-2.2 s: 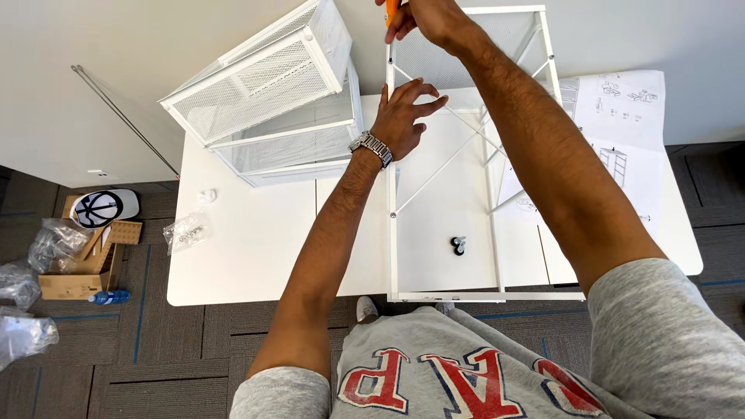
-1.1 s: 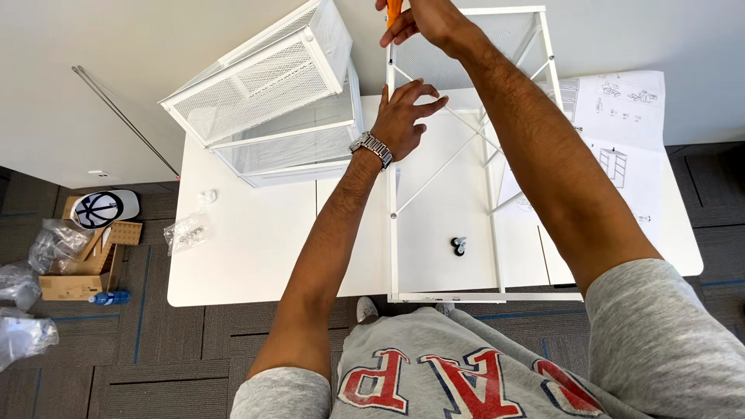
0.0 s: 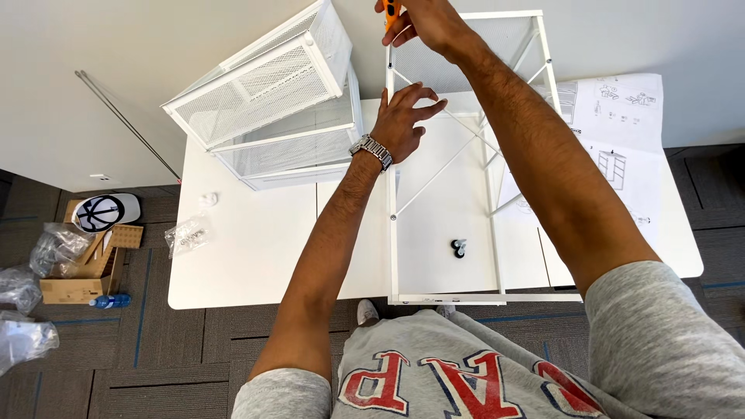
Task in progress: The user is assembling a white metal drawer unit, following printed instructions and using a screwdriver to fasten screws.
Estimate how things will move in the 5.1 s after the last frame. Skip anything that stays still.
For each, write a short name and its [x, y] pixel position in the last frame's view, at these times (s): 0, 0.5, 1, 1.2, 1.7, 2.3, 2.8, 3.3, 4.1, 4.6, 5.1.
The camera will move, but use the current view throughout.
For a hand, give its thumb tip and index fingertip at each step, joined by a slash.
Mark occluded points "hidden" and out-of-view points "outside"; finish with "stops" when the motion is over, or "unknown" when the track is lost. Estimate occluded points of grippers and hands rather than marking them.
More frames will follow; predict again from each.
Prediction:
orange-handled screwdriver: [391, 19] [391, 24] [391, 22] [395, 26] [398, 16] [392, 13] [396, 6] [395, 4] outside [698, 23] [601, 234]
white metal drawer unit frame: [458, 161] [458, 161] [458, 161] [457, 162] [457, 162] [460, 164] [460, 165] [462, 165] [465, 165] [473, 162] [473, 162]
left hand: [413, 130]/[445, 104] [414, 130]/[446, 104] [414, 131]/[445, 103] [413, 131]/[445, 104] [413, 131]/[444, 104] [413, 129]/[444, 104] [414, 129]/[445, 104] [414, 129]/[444, 104] [419, 128]/[446, 103] [429, 115]/[438, 87] [354, 180]/[351, 160]
right hand: outside/[380, 15] [374, 2]/[385, 15] outside/[385, 11] [382, 0]/[396, 8] [405, 4]/outside [368, 8]/outside outside outside outside outside [599, 210]/[583, 216]

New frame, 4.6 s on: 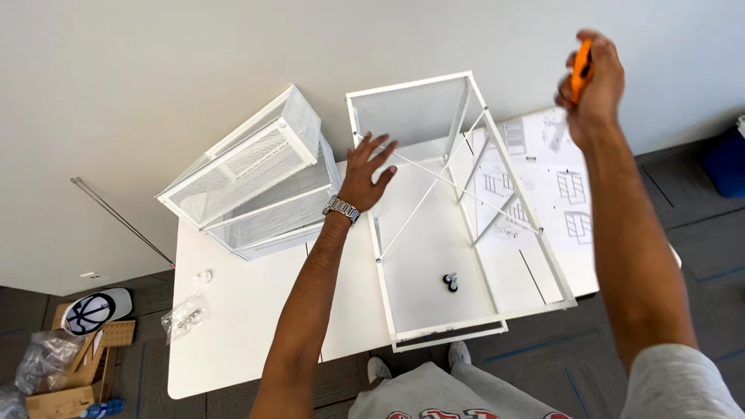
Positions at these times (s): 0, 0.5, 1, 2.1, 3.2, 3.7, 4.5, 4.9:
orange-handled screwdriver: [580, 72] [569, 248] [561, 246] [552, 212] [498, 253] [494, 264] [502, 269] [502, 269]
white metal drawer unit frame: [440, 204] [440, 204] [449, 212] [437, 192] [411, 206] [401, 213] [409, 205] [422, 209]
small black caster wheel: [448, 278] [448, 278] [448, 278] [448, 278] [448, 278] [432, 290] [402, 311] [364, 345]
left hand: [394, 169]/[397, 145] [337, 236]/[332, 218] [385, 256]/[374, 247] [378, 228]/[380, 236] [395, 303]/[395, 298] [433, 293]/[433, 280] [399, 312]/[397, 304] [369, 337]/[359, 325]
right hand: [601, 41]/[578, 37] [559, 226]/[548, 234] [538, 244]/[532, 244] [527, 205]/[529, 212] [500, 264]/[497, 250] [499, 277]/[495, 258] [513, 252]/[511, 245] [551, 238]/[527, 231]

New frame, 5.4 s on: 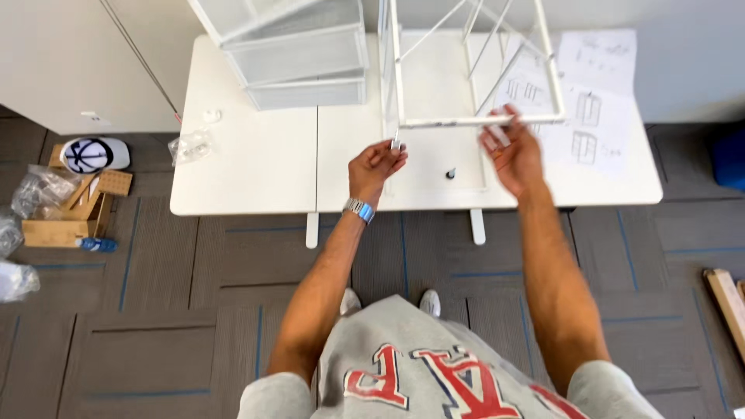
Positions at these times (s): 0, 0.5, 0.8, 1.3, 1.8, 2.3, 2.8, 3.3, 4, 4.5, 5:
white metal drawer unit frame: [456, 64] [461, 56] [465, 55] [463, 50] [463, 53] [461, 50] [464, 54] [465, 57] [467, 57] [460, 60] [459, 58]
left hand: [395, 156]/[393, 148] [403, 151]/[400, 145] [396, 149]/[395, 145] [398, 142]/[397, 140] [393, 143]/[402, 141] [390, 140]/[389, 138] [383, 141]/[380, 128] [392, 179]/[393, 170] [387, 226]/[391, 201] stops
right hand: [523, 120]/[513, 110] [479, 120]/[471, 121] [481, 119]/[469, 123] [429, 130]/[425, 118] [429, 128]/[424, 119] [415, 143]/[422, 117] [400, 149]/[415, 123] [401, 153]/[414, 125] [402, 149]/[411, 126] [401, 147]/[411, 124] [398, 142]/[410, 123]

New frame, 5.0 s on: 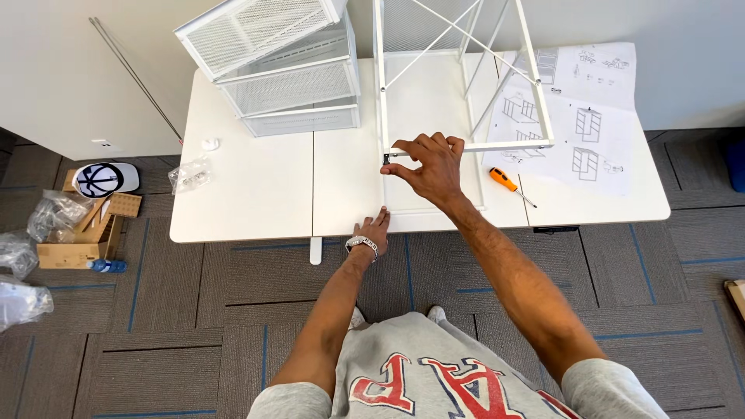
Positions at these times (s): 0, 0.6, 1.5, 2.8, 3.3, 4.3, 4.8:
white metal drawer unit frame: [446, 78] [452, 91] [452, 91] [460, 86] [460, 84] stops
small black caster wheel: [449, 195] [449, 195] [468, 193] [633, 152] [630, 143] [620, 134] [641, 120]
left hand: [384, 240]/[387, 215] [387, 238]/[388, 216] [442, 204]/[437, 199] [454, 134]/[465, 130] [454, 135]/[464, 142] stops
right hand: [381, 168]/[393, 148] [558, 152]/[552, 143] [527, 200]/[522, 201] [555, 169]/[563, 168] [555, 165]/[562, 165] [552, 158]/[562, 125] [554, 158]/[560, 125]

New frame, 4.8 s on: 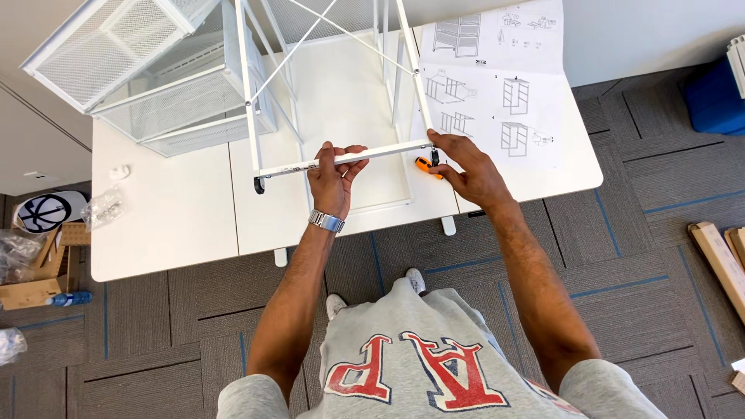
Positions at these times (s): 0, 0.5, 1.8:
right hand: [429, 168]/[426, 134] [427, 165]/[426, 135] [436, 120]/[410, 142]

